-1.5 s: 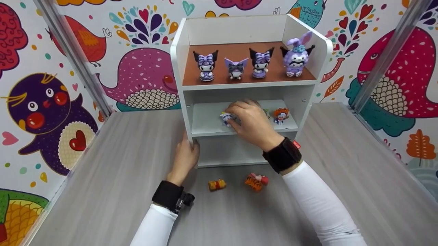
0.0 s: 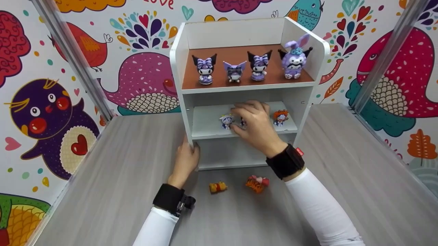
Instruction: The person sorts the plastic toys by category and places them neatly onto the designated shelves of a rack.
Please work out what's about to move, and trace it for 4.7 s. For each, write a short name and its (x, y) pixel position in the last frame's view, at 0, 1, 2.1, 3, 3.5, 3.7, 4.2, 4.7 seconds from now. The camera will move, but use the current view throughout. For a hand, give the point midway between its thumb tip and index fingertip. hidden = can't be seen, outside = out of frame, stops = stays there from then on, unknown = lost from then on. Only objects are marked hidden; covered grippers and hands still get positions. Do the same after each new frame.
pink Piglet figurine: (261, 180) hidden (259, 179) (261, 160) (264, 147) (266, 147) (268, 152) hidden
right hand: (230, 122) (256, 179) (256, 183) (254, 166) (259, 150) (262, 150) (268, 154) (270, 156)

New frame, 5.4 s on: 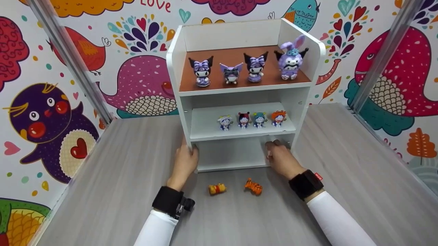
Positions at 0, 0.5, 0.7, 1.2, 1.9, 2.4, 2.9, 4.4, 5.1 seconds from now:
orange Tigger figurine: (253, 187) (253, 187) (253, 187) (253, 187) (250, 184) (248, 166) (250, 161) (254, 158) (255, 156)
right hand: (267, 156) (267, 151) (267, 153) (251, 180) (249, 191) (243, 172) (245, 166) (254, 161) (253, 157)

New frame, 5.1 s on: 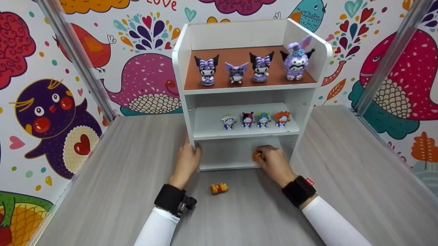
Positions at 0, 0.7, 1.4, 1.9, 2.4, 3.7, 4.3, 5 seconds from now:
yellow Winnie the Pooh figurine: (219, 188) (219, 188) (219, 188) (219, 188) (219, 188) hidden (238, 173) (251, 161)
right hand: (256, 157) (256, 158) (257, 159) (257, 159) (237, 173) (230, 203) (237, 182) (246, 167)

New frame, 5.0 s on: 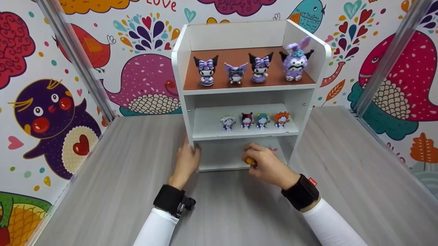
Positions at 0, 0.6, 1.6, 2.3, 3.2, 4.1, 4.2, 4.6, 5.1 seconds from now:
yellow Winnie the Pooh figurine: (250, 161) (246, 159) (243, 158) stops
right hand: (246, 168) (241, 165) (242, 160) (239, 159) (239, 159) (239, 158) (240, 158) stops

